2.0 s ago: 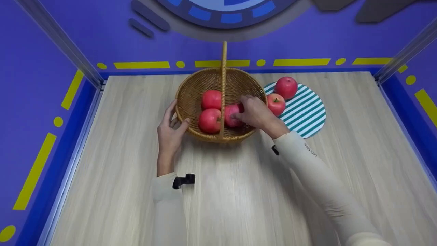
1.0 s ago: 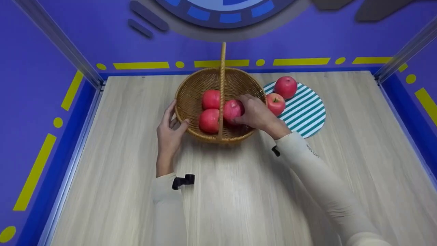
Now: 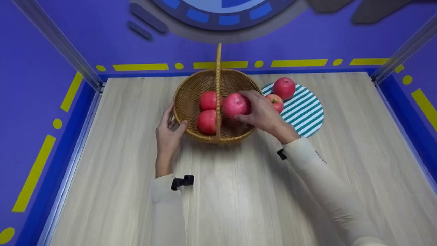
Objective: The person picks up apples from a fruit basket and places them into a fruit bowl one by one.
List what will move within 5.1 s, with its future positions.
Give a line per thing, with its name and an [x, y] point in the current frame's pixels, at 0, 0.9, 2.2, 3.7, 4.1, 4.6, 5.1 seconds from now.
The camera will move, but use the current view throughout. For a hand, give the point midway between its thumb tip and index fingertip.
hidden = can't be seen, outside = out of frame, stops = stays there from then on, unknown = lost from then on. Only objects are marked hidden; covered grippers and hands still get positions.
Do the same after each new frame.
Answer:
pinkish-red pomegranate: [236, 106] [250, 98] [277, 94] [303, 101] [300, 102] [298, 104] [296, 105]
right hand: [239, 108] [253, 102] [281, 96] [307, 104] [304, 104] [302, 106] [299, 107]

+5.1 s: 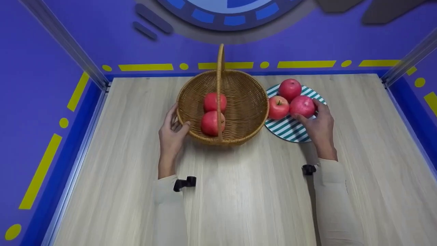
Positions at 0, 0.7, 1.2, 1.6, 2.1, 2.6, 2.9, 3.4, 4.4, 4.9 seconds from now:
right hand: [305, 109] [305, 110] [305, 110] [310, 107] [309, 103] [293, 105] [283, 106] [267, 108] [254, 113] [251, 117]

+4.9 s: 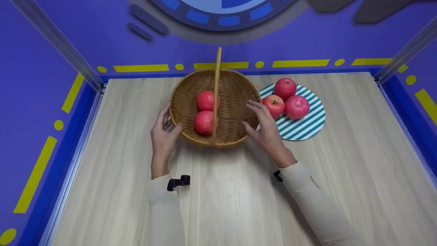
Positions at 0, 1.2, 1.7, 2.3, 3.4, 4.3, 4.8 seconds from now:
red pomegranate with orange crown: [206, 123] [206, 123] [222, 126] [223, 126] [222, 120] [221, 114] [226, 110]
right hand: [247, 116] [233, 121] [226, 124] [226, 125] [225, 122] [230, 117] [238, 112]

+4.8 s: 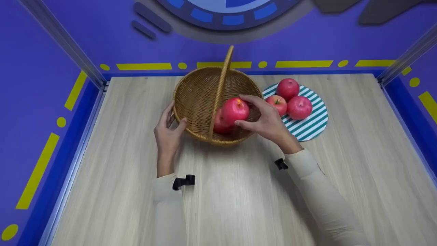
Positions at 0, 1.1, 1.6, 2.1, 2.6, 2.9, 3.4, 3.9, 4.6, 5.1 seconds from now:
red pomegranate with orange crown: [235, 111] [262, 98] [276, 93] [288, 89] [301, 85] [308, 85] [317, 87] [323, 90] [327, 95] [326, 98]
right hand: [240, 112] [267, 100] [281, 95] [294, 90] [306, 87] [314, 87] [323, 88] [329, 90] [332, 95] [332, 98]

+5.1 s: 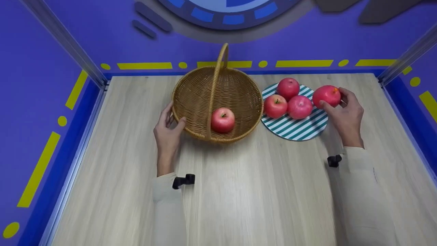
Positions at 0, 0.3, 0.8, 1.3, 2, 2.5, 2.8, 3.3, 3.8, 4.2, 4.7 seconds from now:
red pomegranate with orange crown: [326, 98] [325, 100] [324, 103] stops
right hand: [332, 98] [331, 100] [329, 104] [327, 105] [326, 105] [325, 105] [325, 105] [328, 100] [321, 97] [310, 95] [288, 97]

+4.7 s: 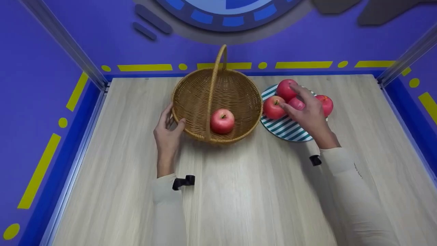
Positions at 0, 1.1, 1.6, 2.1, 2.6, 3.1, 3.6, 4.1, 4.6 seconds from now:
right hand: [287, 98] [247, 112] [235, 116] [229, 119] [227, 123] [227, 124] [226, 125] [225, 122] [226, 120]

